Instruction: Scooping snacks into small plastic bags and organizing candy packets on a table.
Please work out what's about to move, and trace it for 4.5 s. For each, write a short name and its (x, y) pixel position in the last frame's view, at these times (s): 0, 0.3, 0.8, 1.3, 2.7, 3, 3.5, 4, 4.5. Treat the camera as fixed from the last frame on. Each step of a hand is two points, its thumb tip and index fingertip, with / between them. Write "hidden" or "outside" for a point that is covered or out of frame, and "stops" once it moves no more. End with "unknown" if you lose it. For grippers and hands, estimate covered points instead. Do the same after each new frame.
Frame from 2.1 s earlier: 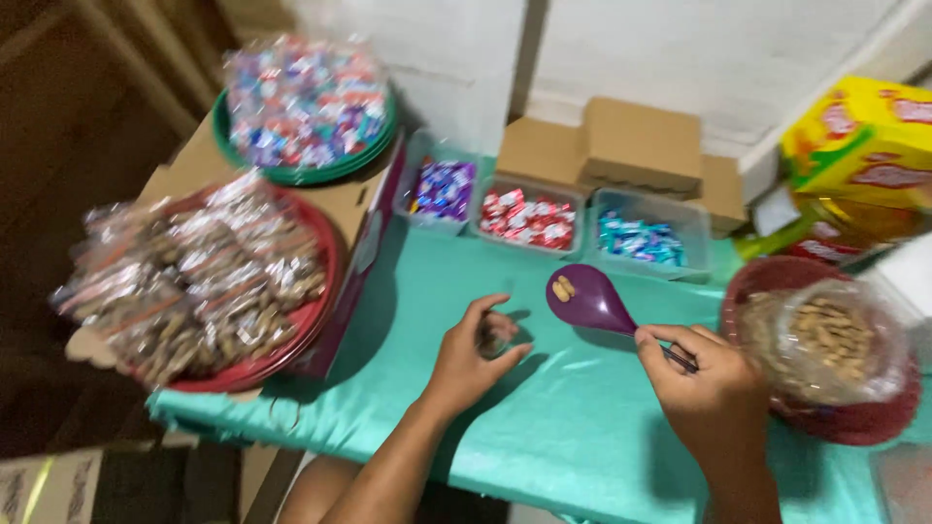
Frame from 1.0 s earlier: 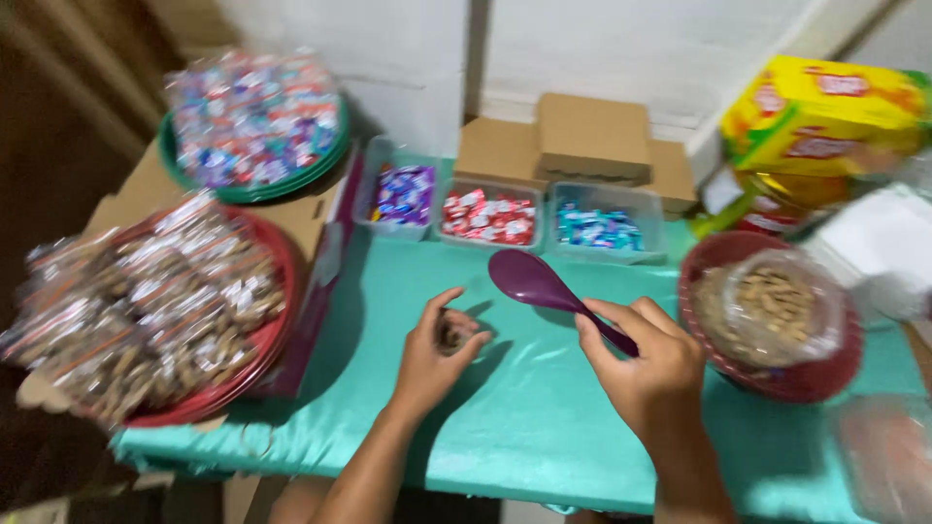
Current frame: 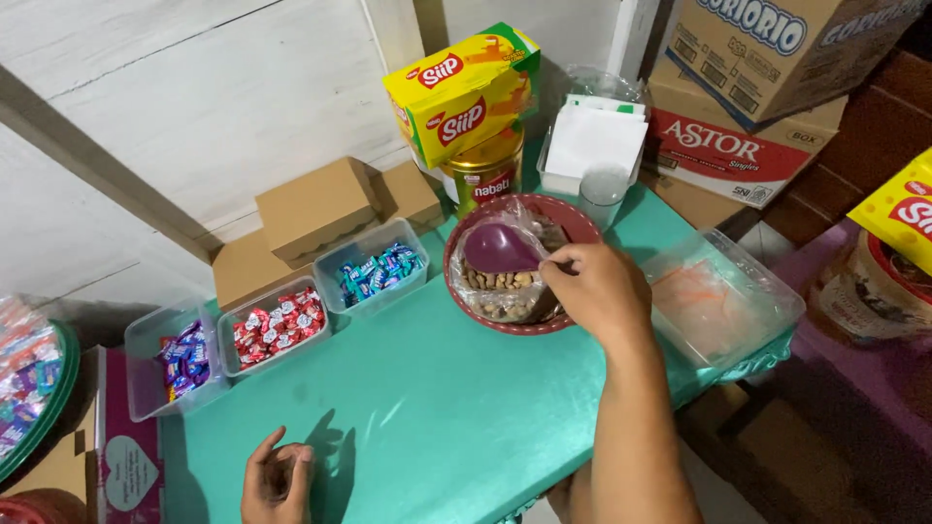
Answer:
purple plastic serving spoon: (517, 255) (522, 255) (519, 260) (532, 265) stops
small clear zip bag of snacks: (281, 475) (284, 473) (287, 475) (311, 467) (336, 449) (339, 452) (345, 451) (351, 458) (355, 461)
left hand: (305, 450)/(282, 430) (314, 449)/(283, 430) (295, 449)/(290, 459) (317, 447)/(314, 448) (307, 444)/(317, 436) (303, 447)/(315, 437) (304, 445)/(313, 442) (321, 448)/(327, 445) (326, 448)/(334, 446)
right hand: (545, 266)/(540, 272) (548, 265)/(549, 270) (538, 259)/(549, 255) (403, 312)/(399, 301) (342, 443)/(341, 428) (341, 443)/(343, 436) (346, 434)/(347, 430) (335, 447)/(334, 433) (335, 448)/(335, 440)

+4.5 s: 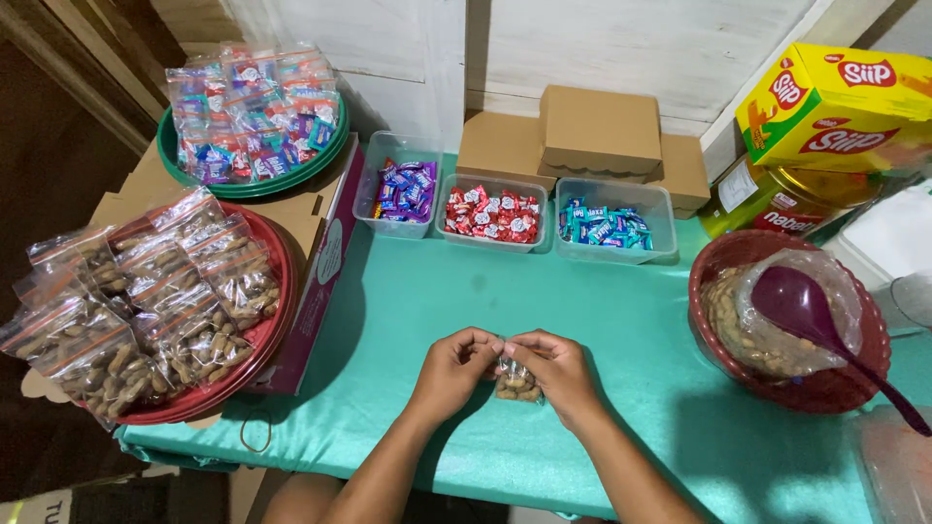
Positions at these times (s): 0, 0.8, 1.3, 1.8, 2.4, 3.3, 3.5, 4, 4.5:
small clear zip bag of snacks: (515, 374) (513, 368) (508, 365) (498, 360) (494, 356) (508, 364) stops
left hand: (500, 346)/(504, 349) (496, 341)/(500, 353) (488, 335)/(492, 349) (474, 329)/(481, 340) (470, 324)/(478, 338) (494, 341)/(493, 348) (497, 345)/(502, 342) (487, 332)/(481, 315) (486, 332)/(485, 347)
right hand: (502, 351)/(503, 343) (506, 348)/(510, 350) (510, 343)/(515, 348) (516, 337)/(515, 343) (518, 336)/(518, 338) (513, 346)/(507, 344) (509, 353)/(499, 340) (519, 339)/(506, 335) (529, 329)/(521, 334)

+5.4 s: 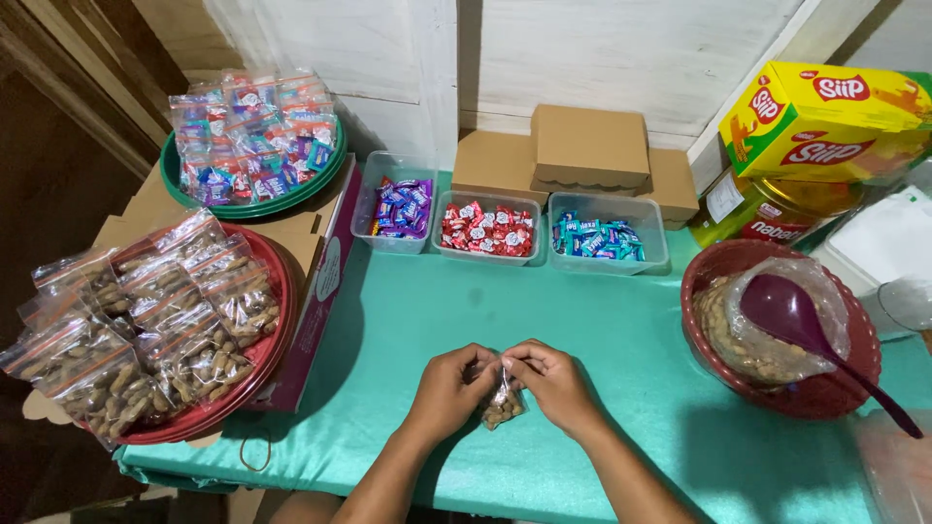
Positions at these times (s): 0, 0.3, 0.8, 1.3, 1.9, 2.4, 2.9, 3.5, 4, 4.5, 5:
small clear zip bag of snacks: (502, 396) (502, 394) (500, 383) (499, 375) (500, 371) (504, 358) (502, 353) stops
left hand: (496, 367)/(498, 373) (498, 366)/(498, 372) (489, 358)/(491, 367) (482, 348)/(483, 356) (473, 344)/(481, 352) (498, 368)/(495, 344) (495, 366)/(492, 340) (496, 360)/(488, 343) (497, 364)/(489, 340) stops
right hand: (505, 361)/(498, 363) (507, 359)/(501, 365) (518, 350)/(510, 358) (526, 344)/(522, 348) (531, 340)/(525, 347) (537, 337)/(532, 339) (513, 354)/(514, 328) (501, 372)/(505, 345) (503, 372)/(504, 338) (505, 368)/(504, 335) (508, 363)/(503, 342)

